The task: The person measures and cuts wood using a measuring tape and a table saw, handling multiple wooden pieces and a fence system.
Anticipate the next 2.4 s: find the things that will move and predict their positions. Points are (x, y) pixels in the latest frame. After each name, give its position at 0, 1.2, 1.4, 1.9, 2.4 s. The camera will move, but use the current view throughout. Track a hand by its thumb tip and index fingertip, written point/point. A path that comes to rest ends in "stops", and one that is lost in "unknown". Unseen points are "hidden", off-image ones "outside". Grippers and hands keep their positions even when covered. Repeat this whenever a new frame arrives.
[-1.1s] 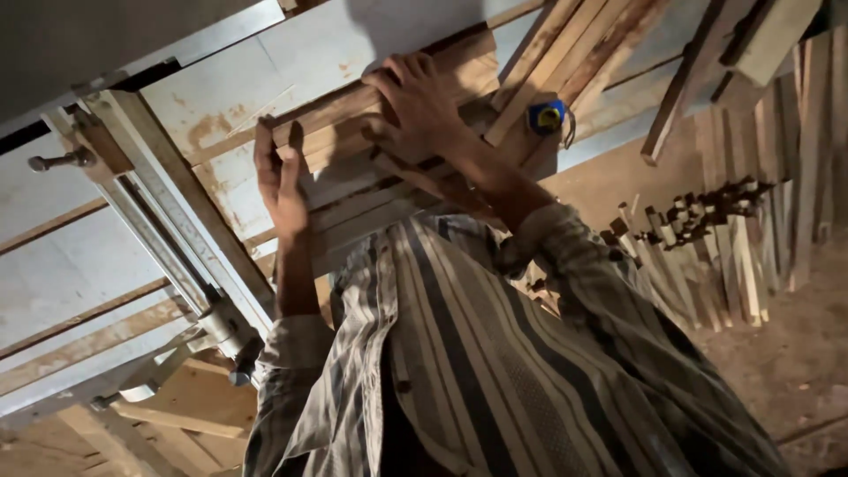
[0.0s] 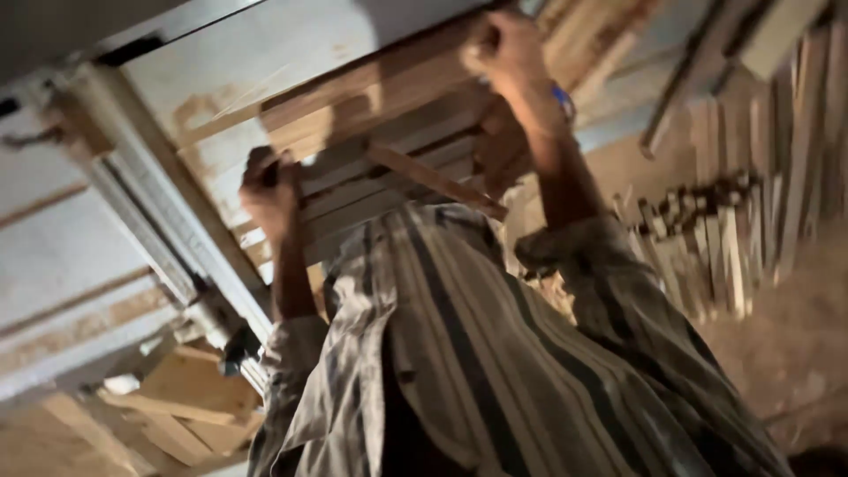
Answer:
long dark wooden strip: (680, 77) (693, 73) (694, 72) (669, 101) (671, 100)
left hand: (288, 160)/(286, 163) (304, 182)/(289, 171) (309, 183)/(291, 175) (320, 182)/(293, 170) (377, 186)/(366, 158)
right hand: (475, 48)/(485, 43) (651, 69)/(695, 63) (653, 111)/(685, 114) (655, 123)/(680, 115) (586, 153)/(600, 149)

